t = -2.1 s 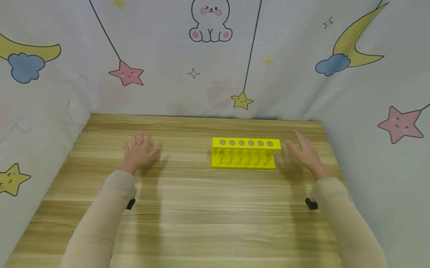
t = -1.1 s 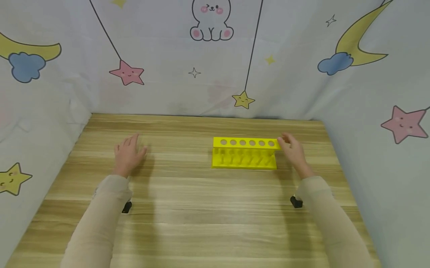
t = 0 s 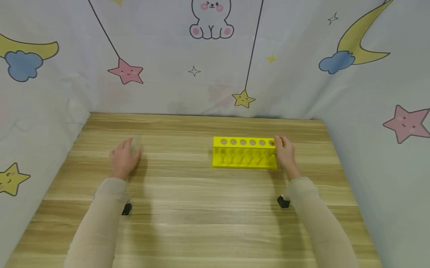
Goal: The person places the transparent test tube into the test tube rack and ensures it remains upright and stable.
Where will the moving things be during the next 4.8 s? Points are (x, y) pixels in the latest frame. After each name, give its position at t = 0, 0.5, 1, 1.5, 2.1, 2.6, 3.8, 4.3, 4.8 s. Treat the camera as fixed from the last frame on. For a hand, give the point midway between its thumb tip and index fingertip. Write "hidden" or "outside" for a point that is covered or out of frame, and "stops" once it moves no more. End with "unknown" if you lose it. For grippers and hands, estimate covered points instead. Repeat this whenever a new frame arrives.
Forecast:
transparent test tube: (134, 153) (134, 153) (134, 153) (134, 153) (134, 153) (134, 151) (132, 147) (129, 143) (128, 138)
left hand: (133, 143) (133, 144) (134, 145) (134, 145) (134, 145) (134, 144) (128, 143) (128, 140) (128, 135)

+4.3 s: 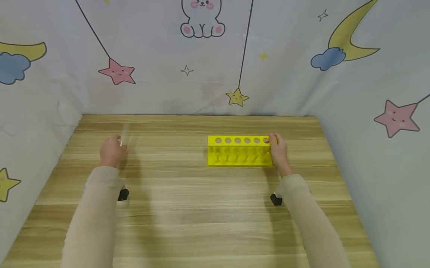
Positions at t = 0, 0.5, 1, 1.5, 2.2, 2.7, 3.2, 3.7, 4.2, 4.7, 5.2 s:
transparent test tube: (122, 144) (121, 139) (124, 138) (125, 135) (125, 130) (128, 124) (132, 122) (136, 120) (141, 118) (149, 117) (164, 115)
left hand: (121, 141) (121, 136) (122, 130) (124, 126) (123, 121) (128, 118) (130, 116) (135, 115) (142, 113) (151, 113) (163, 112)

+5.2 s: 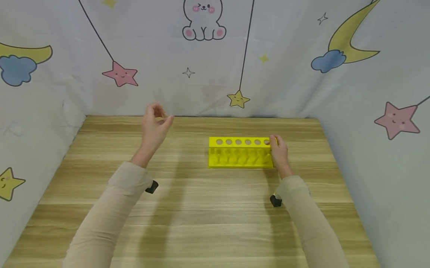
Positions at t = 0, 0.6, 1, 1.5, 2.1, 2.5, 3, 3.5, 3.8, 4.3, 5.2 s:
transparent test tube: (165, 116) (177, 115) (184, 115) (193, 114) (203, 115) (209, 115) (213, 115) (216, 116) (217, 117) (217, 120) (219, 125)
left hand: (165, 113) (177, 113) (183, 112) (193, 111) (202, 112) (208, 113) (212, 113) (215, 114) (216, 115) (216, 117) (217, 122)

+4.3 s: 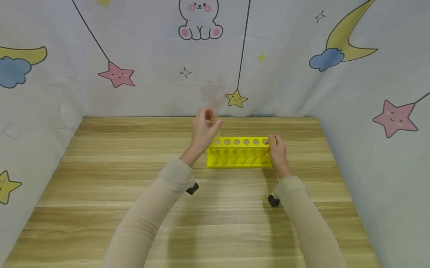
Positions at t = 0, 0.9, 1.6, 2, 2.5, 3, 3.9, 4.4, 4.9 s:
transparent test tube: (215, 120) (217, 124) (217, 129) (217, 132) (218, 136) (218, 139) stops
left hand: (214, 117) (215, 122) (216, 125) (216, 128) (216, 130) (217, 131) (217, 133) (217, 134) (215, 136)

